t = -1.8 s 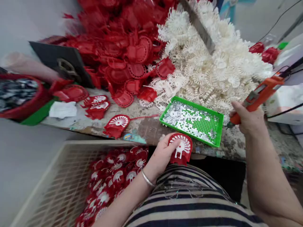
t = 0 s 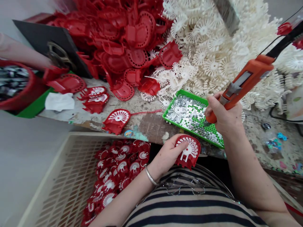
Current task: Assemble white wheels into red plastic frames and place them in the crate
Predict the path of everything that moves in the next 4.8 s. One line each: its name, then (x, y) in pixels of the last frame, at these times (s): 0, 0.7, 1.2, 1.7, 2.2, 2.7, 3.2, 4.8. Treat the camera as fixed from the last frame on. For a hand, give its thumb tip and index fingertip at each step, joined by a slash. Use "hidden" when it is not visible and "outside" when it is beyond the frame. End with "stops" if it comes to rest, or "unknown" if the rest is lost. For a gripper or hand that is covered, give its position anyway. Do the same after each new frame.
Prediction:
red frame with white wheel: (188, 151) (196, 152) (206, 145) (204, 142) (207, 146) (206, 148) (202, 150) (130, 172)
left hand: (191, 142)/(190, 139) (198, 146)/(203, 141) (210, 141)/(214, 135) (208, 139)/(212, 133) (211, 143)/(215, 136) (208, 145)/(214, 137) (207, 138)/(205, 138) (138, 158)/(138, 158)
right hand: (206, 95)/(211, 102) (231, 82)/(239, 89) (247, 74)/(254, 83) (255, 69)/(259, 81) (251, 72)/(256, 87) (258, 76)/(263, 91) (258, 109)/(259, 112) unknown

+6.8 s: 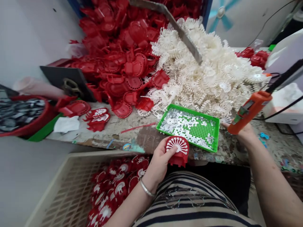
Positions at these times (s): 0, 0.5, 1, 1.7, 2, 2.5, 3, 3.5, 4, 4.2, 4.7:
red frame with white fan insert: (178, 151) (178, 150) (174, 152) (165, 153) (166, 152) (170, 145) (172, 147) (174, 149) stops
white spoked wheel: (245, 123) (258, 124) hidden hidden hidden (189, 128) stops
white spoked wheel with tab: hidden hidden hidden (168, 123) (174, 117) (170, 141) (172, 144) (173, 145) stops
left hand: (179, 145)/(174, 138) (175, 141)/(175, 138) (171, 144)/(172, 140) (161, 145)/(164, 141) (163, 144)/(165, 141) (160, 135)/(168, 135) (168, 139)/(170, 136) (168, 139)/(171, 138) (172, 143)/(172, 138) stops

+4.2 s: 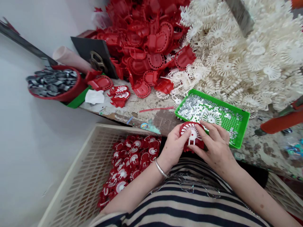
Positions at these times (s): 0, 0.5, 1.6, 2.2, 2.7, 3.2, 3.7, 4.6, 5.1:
orange electric screwdriver: (283, 121) (283, 121) (283, 121) (283, 121) outside outside (279, 88) (260, 87) (262, 86)
red frame with white fan insert: (192, 136) (193, 136) (196, 139) (193, 139) (195, 141) (197, 145) (199, 148) stops
white spoked wheel with tab: (193, 132) (194, 132) (197, 135) (194, 136) (195, 138) (198, 141) (200, 145) stops
left hand: (193, 130)/(192, 125) (194, 129)/(194, 123) (199, 131)/(198, 127) (196, 131)/(194, 127) (198, 134)/(196, 131) (200, 136)/(198, 134) (203, 141)/(201, 138) stops
right hand: (191, 143)/(196, 126) (192, 143)/(197, 125) (198, 148)/(204, 128) (204, 146)/(208, 128) (274, 105)/(299, 102) (264, 103)/(275, 105) (231, 98)/(237, 100) (222, 98)/(228, 101) (223, 98)/(228, 101)

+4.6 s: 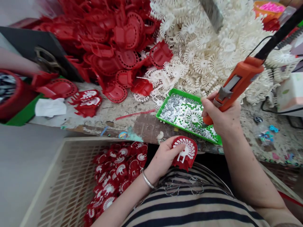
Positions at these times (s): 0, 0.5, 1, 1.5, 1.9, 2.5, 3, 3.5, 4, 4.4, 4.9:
orange electric screwdriver: (233, 88) (235, 87) (234, 87) (275, 65) outside hidden hidden hidden hidden hidden outside
red frame with white fan insert: (184, 153) (184, 152) (183, 152) (196, 148) (206, 141) (207, 141) (208, 143) (209, 145) (208, 147) (207, 149) (201, 148)
white spoked wheel with tab: (185, 149) (185, 148) (185, 148) (197, 146) (207, 138) (209, 139) (209, 141) (210, 142) (209, 144) (208, 146) (202, 142)
left hand: (188, 144)/(186, 141) (187, 144)/(186, 141) (187, 144)/(186, 141) (199, 144)/(203, 136) (208, 136)/(214, 129) (209, 137)/(215, 130) (210, 140)/(215, 132) (211, 144)/(214, 133) (209, 144)/(213, 134) (209, 145)/(213, 136) (205, 136)/(202, 137)
right hand: (201, 99)/(207, 101) (201, 98)/(207, 101) (201, 98)/(207, 101) (221, 78)/(230, 85) (232, 69)/(242, 73) (246, 67)/(254, 71) (252, 66)/(260, 77) (261, 70)/(267, 81) (252, 75)/(259, 85) (248, 76)/(261, 84) (242, 101)/(259, 103)

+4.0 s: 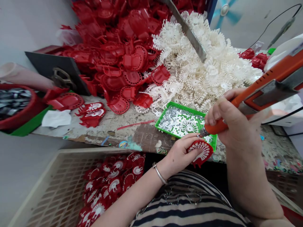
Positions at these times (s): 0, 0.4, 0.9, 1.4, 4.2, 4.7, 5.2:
orange electric screwdriver: (263, 91) (258, 94) (249, 111) (241, 115) (223, 125) stops
red frame with white fan insert: (201, 153) (200, 154) (194, 153) (194, 153) hidden hidden hidden
white spoked wheel with tab: (202, 150) (201, 152) (195, 147) (194, 149) hidden hidden hidden
red plastic frame: (143, 100) (143, 100) (143, 100) (143, 100) (143, 100) (144, 100) (159, 104)
left hand: (202, 150)/(205, 141) (201, 151)/(204, 142) (197, 142)/(195, 143) (197, 142)/(195, 144) (131, 130)/(133, 128) (144, 109)/(145, 105) (159, 117)/(162, 117)
right hand: (215, 98)/(223, 103) (213, 98)/(223, 102) (211, 113)/(222, 114) (207, 116)/(217, 117) unknown

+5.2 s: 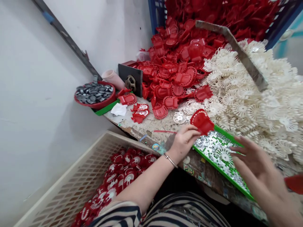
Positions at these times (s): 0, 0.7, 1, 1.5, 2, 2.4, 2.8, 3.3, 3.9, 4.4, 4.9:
red plastic frame: (202, 122) (170, 133) (155, 135) (158, 135) (176, 140) (182, 146) (195, 150) (207, 159) (200, 158) (200, 159) (176, 144)
white fan-shaped wheel: (180, 117) (180, 117) (177, 118) (186, 109) (216, 134) (217, 137) (231, 135) (207, 152) (202, 153) (200, 154) (176, 140)
left hand: (199, 135)/(201, 135) (166, 134)/(167, 126) (152, 135)/(153, 130) (155, 135)/(156, 131) (175, 138)/(174, 135) (182, 143)/(180, 138) (196, 153)/(192, 139) (207, 167)/(206, 145) (201, 151)/(197, 146) (198, 155)/(197, 144) (174, 140)/(172, 131)

